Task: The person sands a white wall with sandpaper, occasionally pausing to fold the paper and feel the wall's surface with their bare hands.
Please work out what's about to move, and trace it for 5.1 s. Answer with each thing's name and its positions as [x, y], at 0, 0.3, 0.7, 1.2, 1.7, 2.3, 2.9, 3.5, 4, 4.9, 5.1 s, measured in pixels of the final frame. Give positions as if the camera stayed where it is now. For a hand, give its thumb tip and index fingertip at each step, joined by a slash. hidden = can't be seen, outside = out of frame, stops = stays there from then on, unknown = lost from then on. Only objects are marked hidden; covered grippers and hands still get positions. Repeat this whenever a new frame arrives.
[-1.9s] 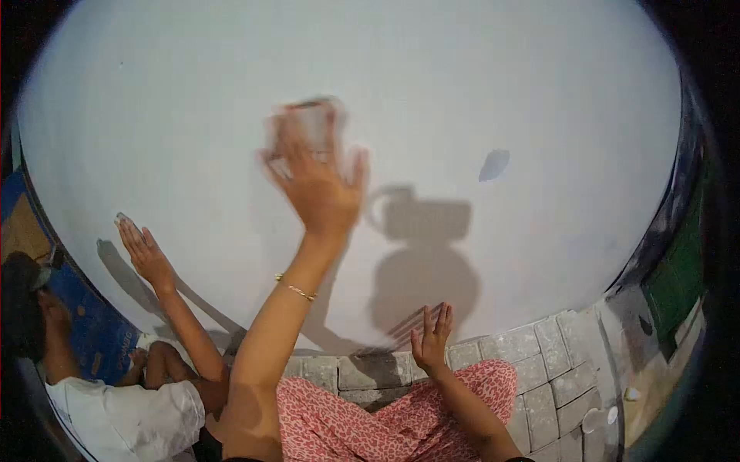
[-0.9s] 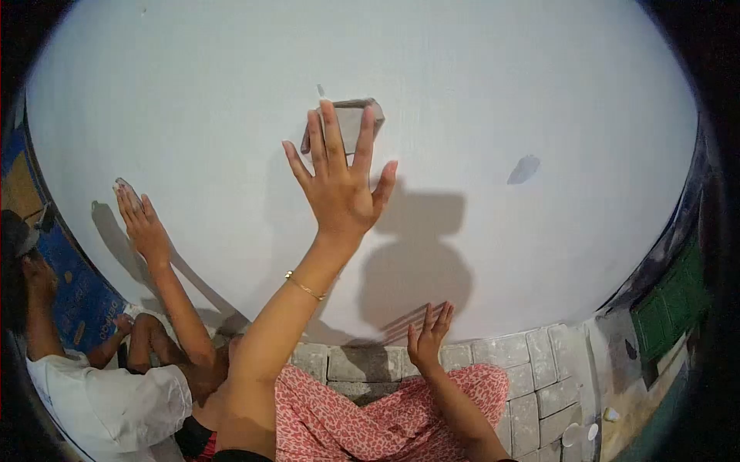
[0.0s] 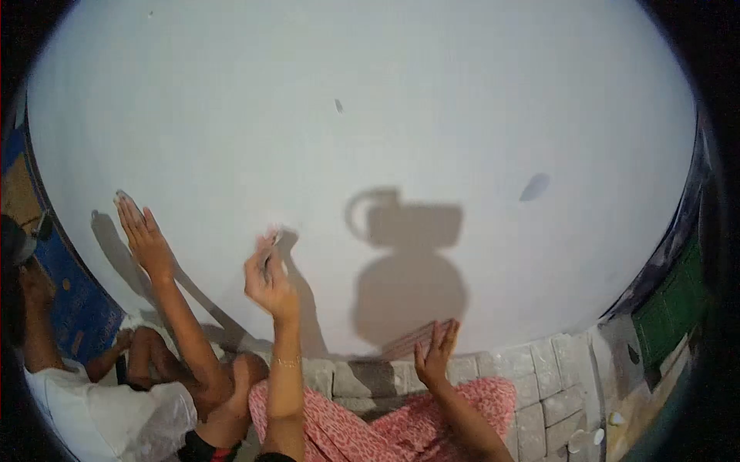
folded gray-brown sandpaper: [269, 254] [300, 263] [347, 279] [422, 344] [441, 345] [435, 344] [430, 342] stops
left hand: [275, 251]/[264, 242] [287, 260]/[291, 255] [338, 272]/[337, 249] [429, 339]/[438, 311] [433, 347]/[451, 323] [432, 341]/[431, 334] [428, 337]/[425, 327] [427, 333]/[421, 326] stops
right hand: [418, 342]/[437, 321] [416, 342]/[438, 321] [419, 342]/[437, 321] [421, 371]/[424, 348] [436, 350]/[436, 342] [429, 348]/[434, 345] [438, 351]/[439, 346] [436, 347]/[441, 345] stops

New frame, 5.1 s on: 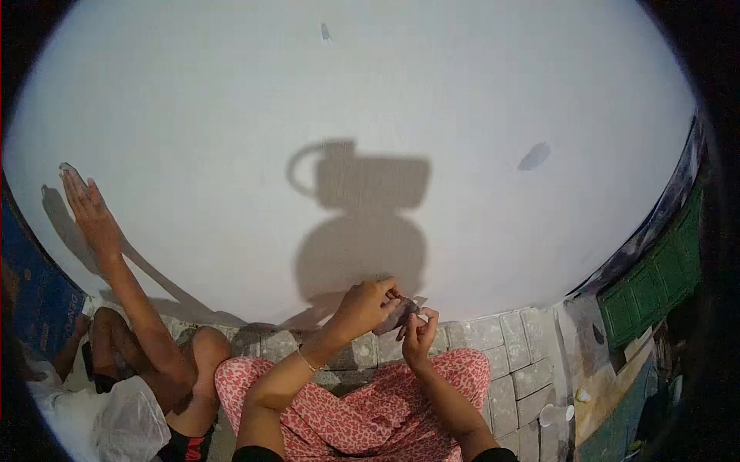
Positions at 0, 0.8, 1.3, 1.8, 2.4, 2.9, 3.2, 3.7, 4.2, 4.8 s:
left hand: [398, 302]/[395, 294] [395, 303]/[392, 294] [396, 302]/[395, 293] [395, 298]/[390, 292] [398, 300]/[395, 292] [404, 306]/[399, 297] [401, 307]/[398, 295] [402, 309]/[399, 298] [406, 305]/[401, 293] [397, 287]/[394, 274]
right hand: [410, 315]/[416, 312] [412, 317]/[417, 313] [411, 316]/[418, 312] [413, 318]/[417, 313] [412, 320]/[416, 316] [417, 316]/[421, 312] [419, 317]/[422, 311] [411, 313]/[417, 314] [415, 313]/[421, 310] [410, 316]/[410, 297]

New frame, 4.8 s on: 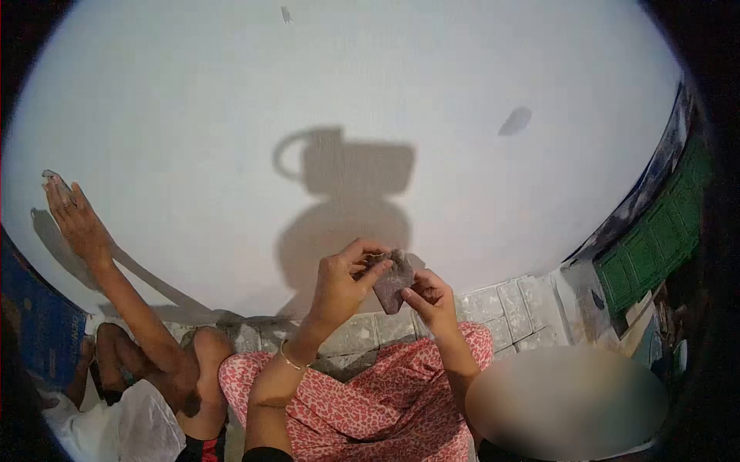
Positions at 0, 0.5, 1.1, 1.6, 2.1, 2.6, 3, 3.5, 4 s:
folded gray-brown sandpaper: [392, 281] [390, 285] [383, 284] [378, 284] [368, 290] [365, 276] [416, 70] [334, 80] [278, 71]
left hand: [388, 263]/[384, 251] [380, 281]/[366, 220] [363, 274]/[338, 205] [354, 267]/[321, 195] [337, 266]/[308, 202] [327, 265]/[305, 225] [313, 218]/[275, 183] [328, 226]/[268, 182] [331, 226]/[243, 190]
right hand: [404, 292]/[403, 273] [403, 294]/[401, 277] [409, 282]/[408, 269] [405, 282]/[408, 269] [397, 293]/[405, 277] [374, 284]/[370, 257] [376, 130]/[382, 75] [352, 151]/[313, 106] [306, 147]/[263, 106]

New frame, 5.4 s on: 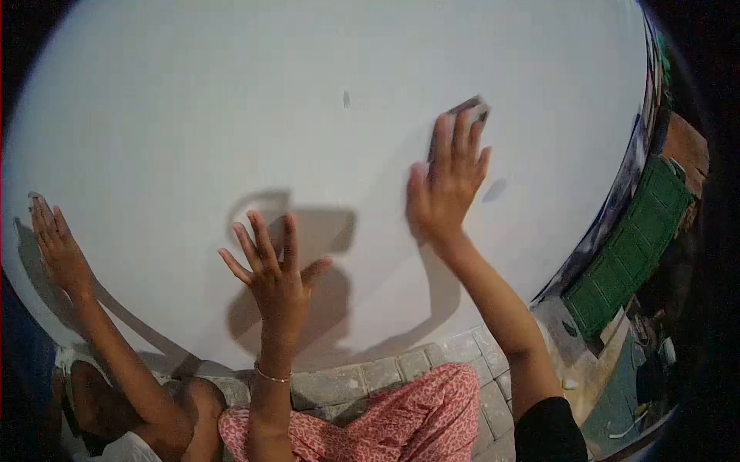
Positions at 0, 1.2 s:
folded gray-brown sandpaper: [459, 127] [483, 134]
left hand: [330, 259]/[289, 213] [332, 272]/[235, 228]
right hand: [399, 168]/[422, 120] [387, 205]/[380, 164]

